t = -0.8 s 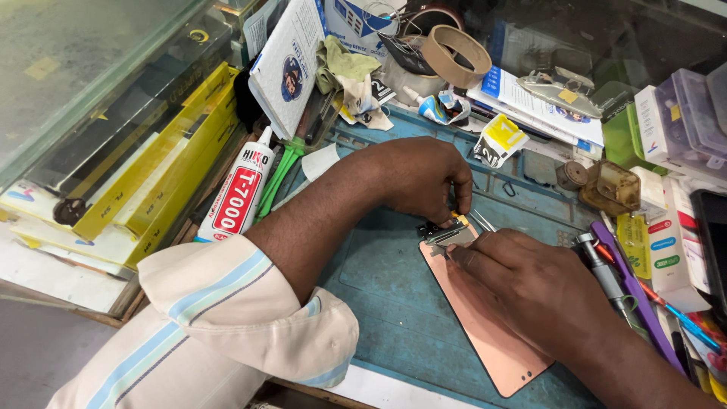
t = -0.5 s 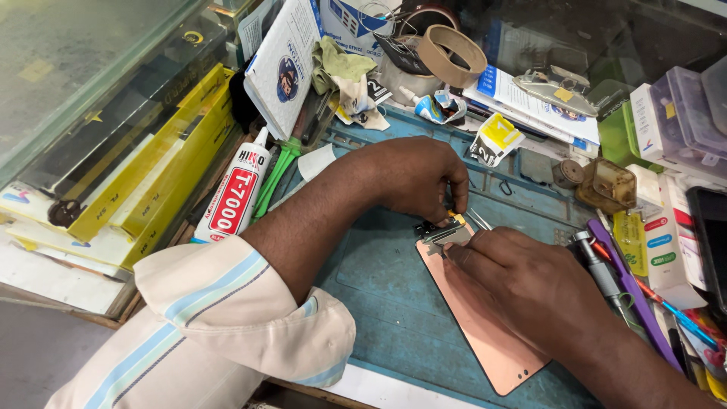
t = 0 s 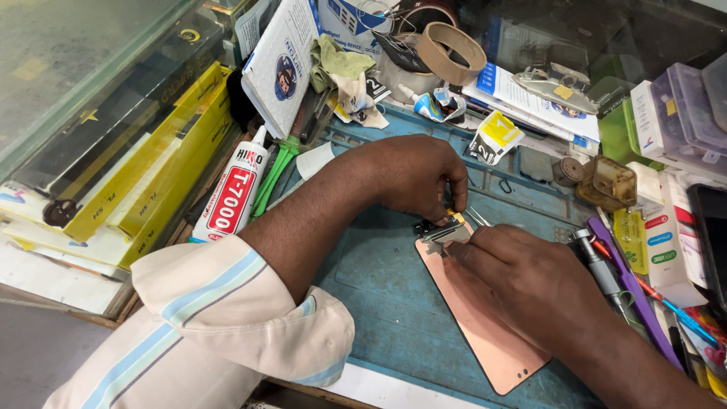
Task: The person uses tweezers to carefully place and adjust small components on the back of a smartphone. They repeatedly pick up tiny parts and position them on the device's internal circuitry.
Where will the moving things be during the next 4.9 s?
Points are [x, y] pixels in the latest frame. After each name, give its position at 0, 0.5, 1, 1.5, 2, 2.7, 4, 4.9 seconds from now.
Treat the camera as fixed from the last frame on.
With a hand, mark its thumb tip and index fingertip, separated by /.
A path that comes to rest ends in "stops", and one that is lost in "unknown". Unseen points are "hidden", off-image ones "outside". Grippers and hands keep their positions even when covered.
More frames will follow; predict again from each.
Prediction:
left hand: [438, 228]/[455, 209] [437, 226]/[454, 210] [436, 228]/[454, 210] [435, 226]/[453, 209] [435, 226]/[454, 208] [434, 227]/[452, 210] [425, 235]/[439, 211] [425, 237]/[437, 212]
right hand: [462, 277]/[453, 253] [460, 278]/[452, 254] [461, 278]/[454, 257] [457, 274]/[452, 251] [457, 275]/[451, 253] [469, 261]/[466, 241] [467, 252]/[461, 240] [466, 254]/[461, 243]

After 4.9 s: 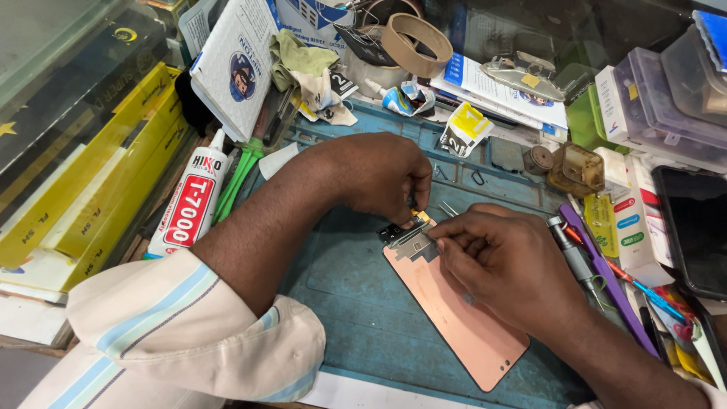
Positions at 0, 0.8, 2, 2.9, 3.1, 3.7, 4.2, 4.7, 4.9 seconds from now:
left hand: [401, 232]/[412, 207] [400, 235]/[406, 211] [402, 237]/[405, 210] [402, 236]/[406, 210] [410, 232]/[418, 207] [408, 245]/[409, 232] [408, 249]/[389, 221] [396, 267]/[385, 233] [399, 255]/[382, 220]
right hand: [443, 247]/[437, 237] [443, 254]/[439, 240] [444, 254]/[438, 237] [435, 270]/[430, 249] [468, 224]/[465, 210] [468, 217]/[466, 203] [472, 204]/[469, 194] [439, 263]/[430, 245] [454, 238]/[452, 223]

